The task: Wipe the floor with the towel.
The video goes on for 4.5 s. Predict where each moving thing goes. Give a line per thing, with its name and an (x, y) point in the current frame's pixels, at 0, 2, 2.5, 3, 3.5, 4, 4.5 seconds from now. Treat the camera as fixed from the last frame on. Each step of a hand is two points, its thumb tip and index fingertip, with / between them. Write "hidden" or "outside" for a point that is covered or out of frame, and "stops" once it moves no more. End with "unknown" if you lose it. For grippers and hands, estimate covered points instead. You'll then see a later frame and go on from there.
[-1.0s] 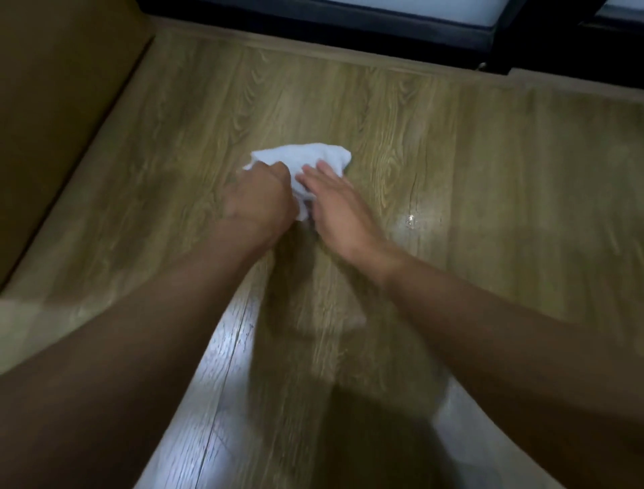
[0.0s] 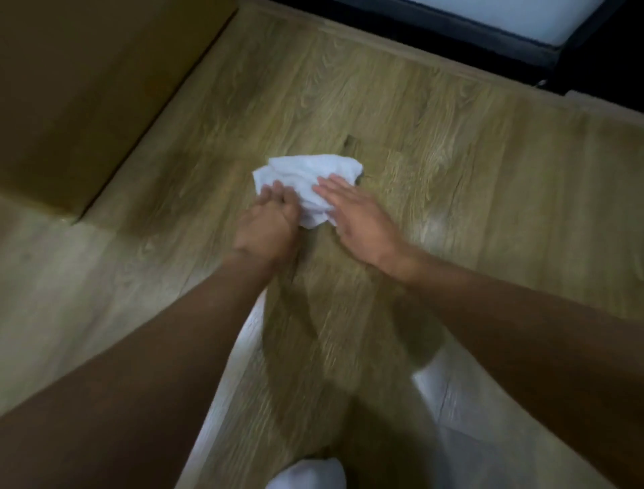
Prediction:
white towel: (307, 184) (420, 228) (456, 247) (520, 278) (558, 306) (615, 320) outside
right hand: (334, 210)/(319, 179) (442, 261)/(427, 224) (474, 276)/(460, 252) (539, 309)/(527, 281) (580, 342)/(566, 311) (628, 357)/(617, 325) outside

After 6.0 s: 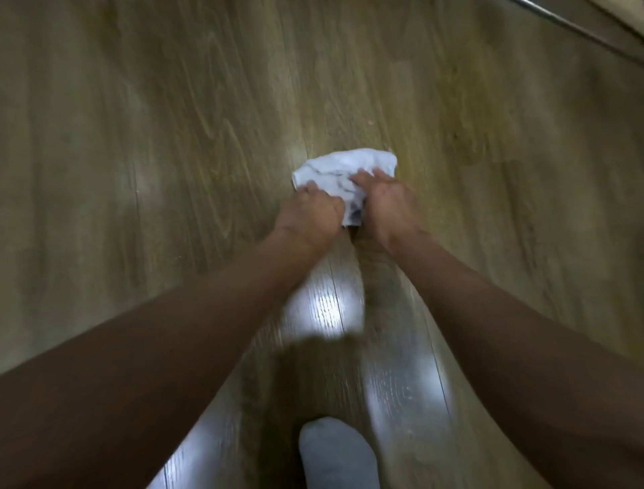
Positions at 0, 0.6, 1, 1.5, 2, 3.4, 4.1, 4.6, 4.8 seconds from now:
white towel: (344, 178) (362, 160) (378, 169) (388, 167) (368, 130) (488, 157) (485, 146) (526, 157) (579, 190)
left hand: (326, 205)/(325, 188) (345, 200)/(341, 171) (321, 222)/(301, 169) (317, 229)/(299, 170) (319, 227)/(300, 167) (415, 186)/(387, 175) (432, 206)/(394, 181) (455, 209)/(443, 164) (451, 210)/(442, 163)
right hand: (349, 195)/(354, 173) (354, 197)/(365, 152) (381, 194)/(377, 158) (393, 189)/(385, 154) (365, 155)/(357, 121) (491, 174)/(478, 147) (477, 167)/(470, 139) (520, 183)/(516, 153) (584, 211)/(578, 186)

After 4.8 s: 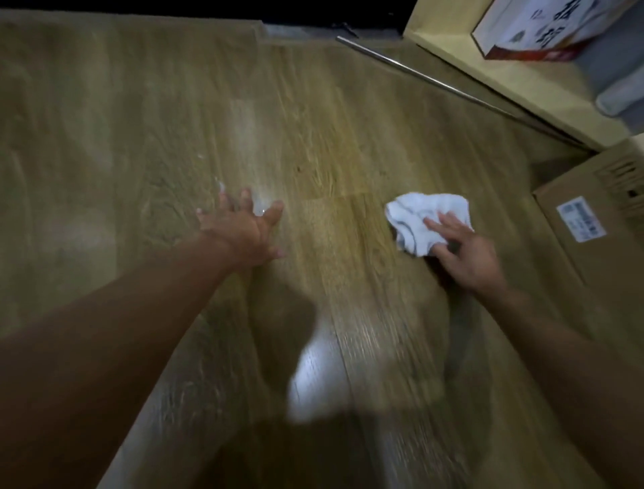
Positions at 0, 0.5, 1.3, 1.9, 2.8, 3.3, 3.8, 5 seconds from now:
white towel: (428, 221) (442, 241) (387, 279) (341, 315) (201, 331) (143, 360) (93, 363) (92, 376)
left hand: (287, 246)/(279, 196) (259, 268)/(265, 208) (232, 301)/(251, 250) (182, 332)/(209, 267) (117, 358)/(112, 275) (83, 367)/(80, 287) (19, 418)/(10, 328) outside
right hand: (435, 242)/(428, 217) (449, 257)/(445, 235) (372, 296)/(371, 273) (339, 329)/(328, 311) (189, 373)/(172, 342) (127, 407)/(113, 374) (87, 410)/(78, 376) (76, 406)/(95, 364)

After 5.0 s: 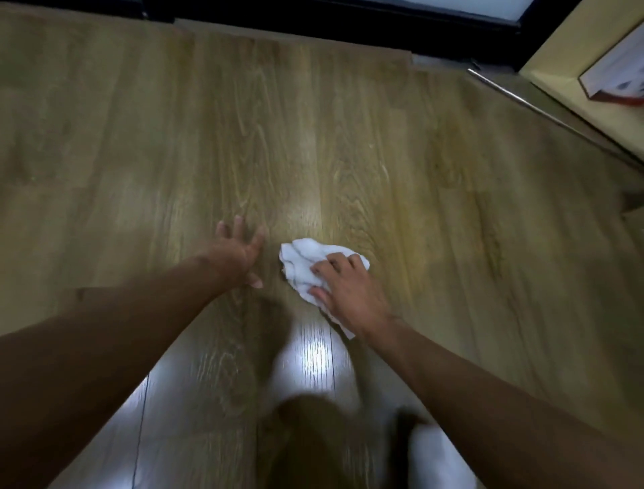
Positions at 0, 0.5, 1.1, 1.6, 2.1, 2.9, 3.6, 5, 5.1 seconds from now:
white towel: (319, 272) (287, 278) (250, 272) (216, 286) (160, 291) (137, 228) (113, 247) (21, 238) outside
left hand: (265, 281)/(262, 224) (253, 281)/(248, 227) (195, 296)/(194, 242) (151, 316)/(152, 248) (98, 325)/(89, 260) (43, 339)/(38, 274) (41, 339)/(37, 279) outside outside
right hand: (313, 287)/(316, 267) (271, 315)/(269, 281) (249, 297)/(231, 275) (225, 318)/(203, 294) (178, 318)/(150, 306) (135, 257)/(118, 225) (109, 259)/(111, 238) (24, 261)/(8, 237) outside

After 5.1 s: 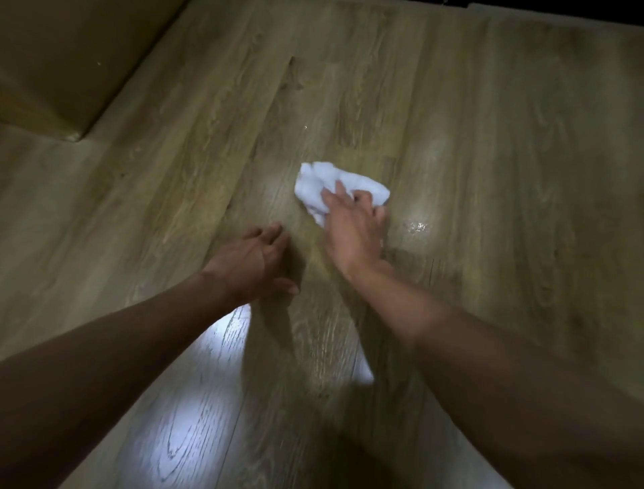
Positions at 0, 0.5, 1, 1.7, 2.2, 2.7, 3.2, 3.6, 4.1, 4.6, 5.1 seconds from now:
white towel: (338, 191) (315, 193) (264, 197) (221, 186) (166, 173) (160, 164) (134, 180) (138, 210) (169, 273) (224, 291) (283, 303)
left hand: (298, 285)/(289, 227) (241, 273)/(226, 217) (231, 268)/(213, 216) (189, 255)/(159, 222) (167, 257)/(121, 229) (164, 259)/(122, 226) (143, 266)/(106, 245) (60, 270)/(78, 246) (106, 273)/(120, 256) (163, 287)/(174, 272) (237, 303)/(242, 280)
right hand: (330, 217)/(321, 192) (307, 224)/(301, 191) (254, 226)/(251, 201) (232, 213)/(217, 188) (173, 196)/(158, 176) (159, 185)/(149, 166) (135, 205)/(118, 180) (145, 231)/(123, 207) (180, 291)/(153, 274) (229, 314)/(200, 291) (276, 338)/(256, 316)

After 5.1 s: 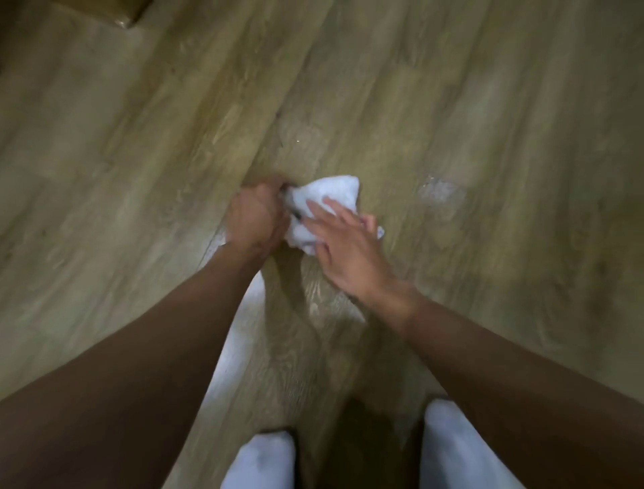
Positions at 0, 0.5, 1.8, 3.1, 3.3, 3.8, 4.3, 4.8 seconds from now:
white towel: (326, 212) (381, 232) (507, 272) outside outside outside outside outside
left hand: (285, 203)/(289, 185) (334, 216)/(342, 191) (414, 265)/(454, 243) (554, 344)/(570, 323) (565, 345)/(554, 324) outside outside outside
right hand: (317, 242)/(299, 221) (379, 258)/(362, 231) (492, 297)/(492, 265) outside outside outside outside outside

